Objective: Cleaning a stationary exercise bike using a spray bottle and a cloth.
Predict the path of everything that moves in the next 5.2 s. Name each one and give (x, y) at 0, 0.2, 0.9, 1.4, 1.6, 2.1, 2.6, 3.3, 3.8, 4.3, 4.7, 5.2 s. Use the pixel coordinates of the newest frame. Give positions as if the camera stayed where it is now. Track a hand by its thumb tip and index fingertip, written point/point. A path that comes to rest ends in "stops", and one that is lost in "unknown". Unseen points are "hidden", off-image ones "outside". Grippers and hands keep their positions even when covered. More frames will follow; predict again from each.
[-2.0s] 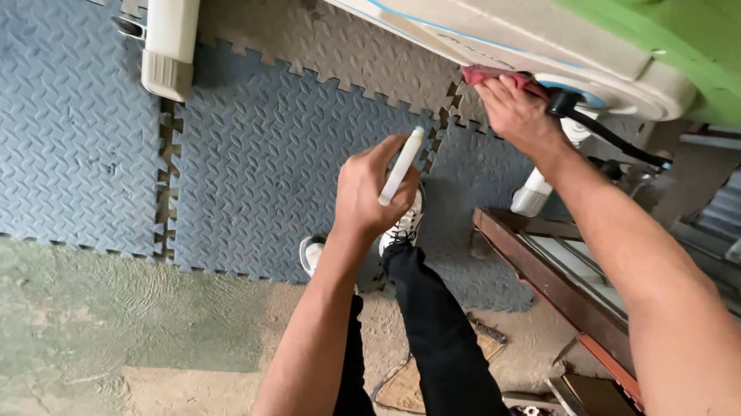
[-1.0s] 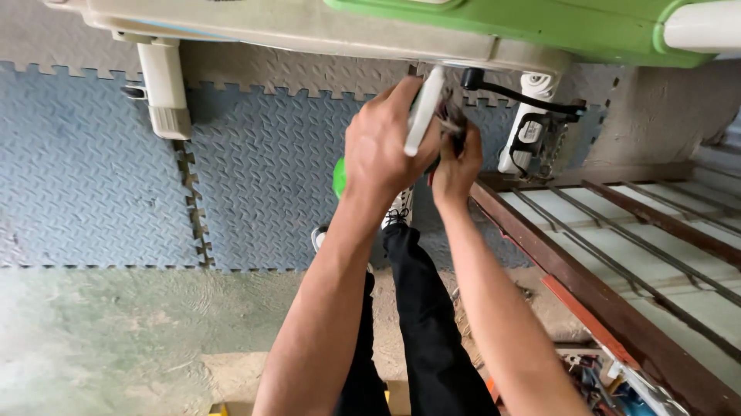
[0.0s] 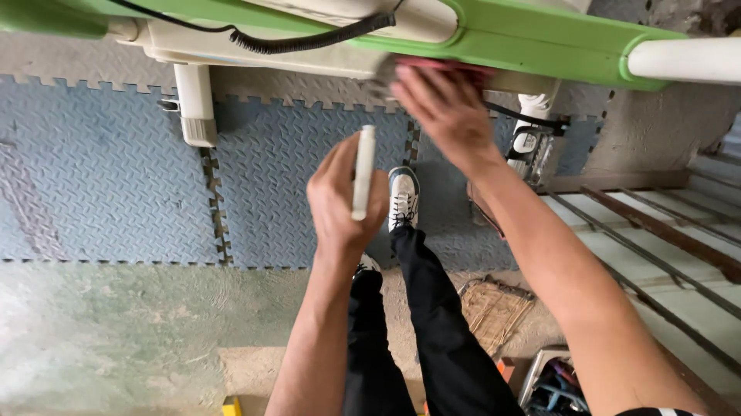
green spray bottle with white trigger: (362, 179) (406, 170) (537, 115) (520, 97) (501, 93) (459, 89) (444, 95) (519, 145) (575, 157) (575, 170) (544, 167) (523, 182)
red and gray cleaning cloth: (428, 72) (504, 82) (526, 88) (521, 92) (511, 83) (570, 64) (548, 58) (594, 76) (582, 86) (575, 102) (581, 155) (549, 135)
left hand: (370, 170)/(361, 133) (416, 163)/(412, 127) (551, 112)/(563, 70) (530, 104)/(557, 65) (512, 96)/(538, 63) (468, 92)/(498, 53) (455, 94)/(486, 52) (523, 148)/(564, 109) (579, 160)/(618, 128) (577, 168)/(618, 137) (547, 169)/(583, 139) (530, 188)/(552, 163)
right hand: (437, 105)/(395, 89) (478, 105)/(469, 89) (530, 88)/(561, 81) (545, 91)/(544, 82) (517, 78)/(524, 82) (582, 72)/(610, 62) (516, 83)/(516, 47) (578, 104)/(572, 74) (609, 113)/(603, 111) (617, 98)/(591, 86) (577, 157)/(610, 148) (533, 149)/(570, 137)

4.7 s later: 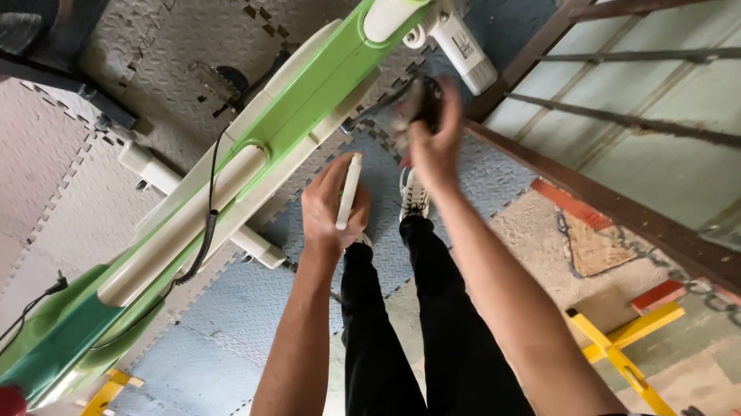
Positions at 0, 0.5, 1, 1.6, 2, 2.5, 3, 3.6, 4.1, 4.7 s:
green spray bottle with white trigger: (347, 196) (378, 185) (372, 177) (370, 161) (364, 175) (360, 178) (365, 147) (352, 149) (351, 153) (352, 172)
red and gray cleaning cloth: (417, 111) (414, 88) (410, 86) (412, 84) (413, 83) (414, 82) (413, 81) (412, 84) (403, 92) (398, 89)
metal bike pedal with black strap: (417, 112) (410, 116) (408, 111) (409, 111) (408, 111) (408, 112) (406, 108) (401, 105) (395, 109) (390, 110)
left hand: (355, 191)/(354, 155) (388, 183)/(386, 154) (380, 176)/(375, 148) (379, 161)/(373, 135) (374, 175)/(367, 145) (368, 178)/(361, 149) (374, 148)/(367, 125) (359, 148)/(353, 126) (356, 153)/(353, 130) (358, 171)/(355, 147)
right hand: (411, 119)/(436, 78) (416, 107)/(429, 74) (422, 114)/(432, 78) (420, 110)/(427, 81) (423, 104)/(432, 77) (422, 103)/(430, 80) (419, 100)/(426, 79) (414, 96)/(420, 79) (407, 98)/(411, 84) (401, 98)/(408, 78)

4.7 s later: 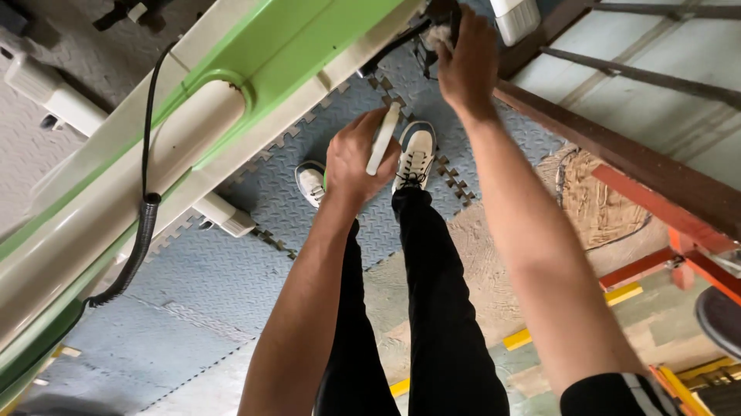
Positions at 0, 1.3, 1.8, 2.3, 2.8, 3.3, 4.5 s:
green spray bottle with white trigger: (381, 144) (368, 140) (374, 141) (411, 130) (423, 106) (429, 99) (437, 138)
red and gray cleaning cloth: (440, 25) (415, 85) (431, 43) outside (503, 9) (453, 27) (508, 33)
metal bike pedal with black strap: (428, 55) (484, 45) (484, 45) (484, 45) (484, 45) (462, 49) (481, 32)
left hand: (390, 143)/(390, 108) (376, 129)/(374, 92) (381, 132)/(380, 92) (421, 127)/(427, 75) (432, 109)/(435, 61) (443, 100)/(437, 51) (466, 68)/(445, 38)
right hand: (441, 40)/(458, 10) (421, 68)/(407, 68) unknown

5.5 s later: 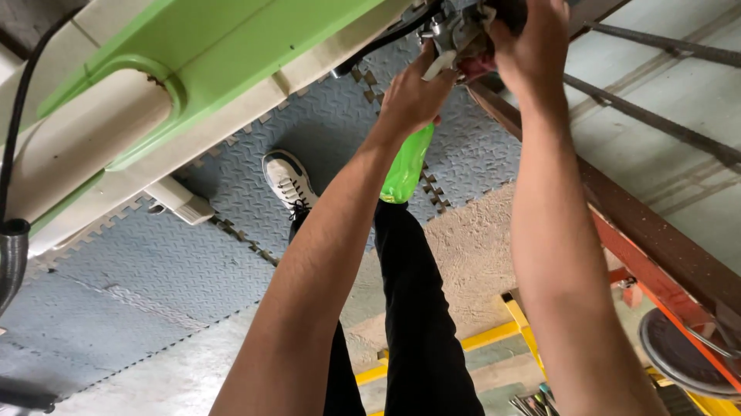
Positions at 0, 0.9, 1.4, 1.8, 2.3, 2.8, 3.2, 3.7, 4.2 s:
red and gray cleaning cloth: (482, 37) (489, 41) (497, 33) (503, 38) (510, 44) (500, 48) (490, 46) (504, 77) (498, 89)
metal bike pedal with black strap: (449, 37) (453, 49) (455, 40) (454, 42) (453, 44) (453, 46) (450, 43) (471, 39) (476, 49)
left hand: (451, 70)/(436, 37) (447, 74)/(426, 42) (447, 74)/(428, 39) (444, 77)/(427, 41) (442, 79)/(424, 44) (441, 77)/(424, 41) (440, 74)/(423, 40) (439, 74)/(423, 37) (465, 74)/(442, 12)
right hand: (502, 17)/outside outside outside unknown

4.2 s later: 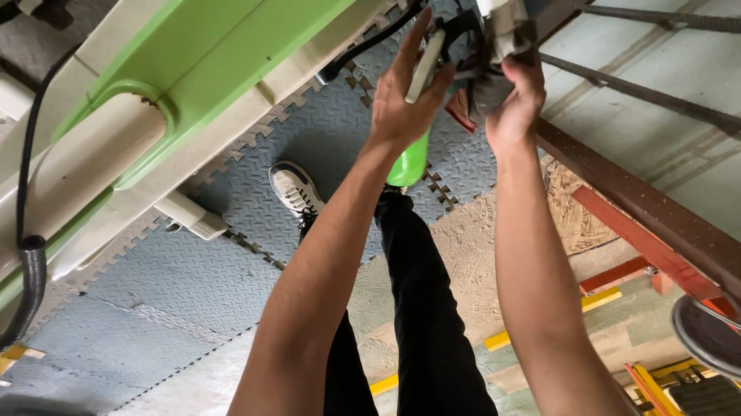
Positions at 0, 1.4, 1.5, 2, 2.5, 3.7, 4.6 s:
green spray bottle with white trigger: (412, 150) (388, 140) (386, 139) (412, 121) (455, 129) (452, 118) (427, 95)
red and gray cleaning cloth: (486, 81) (420, 48) (450, 28) (479, 92) (499, 14) outside outside
metal bike pedal with black strap: (460, 44) (407, 68) (416, 63) (436, 43) stops
left hand: (451, 69)/(423, 12) (396, 79)/(393, 52) (393, 80)/(391, 52) (415, 113)/(414, 88) (497, 53)/(498, 50) (496, 67)/(494, 64) (440, 15)/(444, 23)
right hand: (508, 64)/(501, 32) (433, 59)/(439, 34) (459, 34)/(465, 16) (499, 74)/(498, 58) outside (480, 1)/outside outside

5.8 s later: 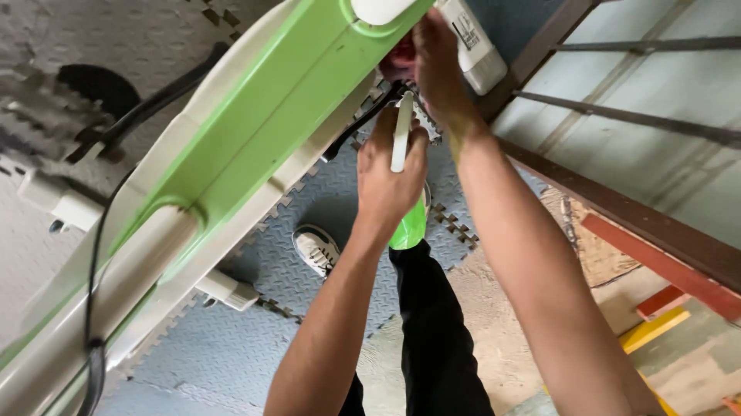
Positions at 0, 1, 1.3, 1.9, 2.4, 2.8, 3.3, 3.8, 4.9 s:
green spray bottle with white trigger: (402, 156) (431, 263) (542, 358) hidden hidden hidden hidden hidden hidden
red and gray cleaning cloth: (403, 55) outside hidden outside hidden hidden hidden hidden hidden
left hand: (419, 130)/(409, 114) (482, 207)/(432, 154) (658, 288)/(560, 188) unknown

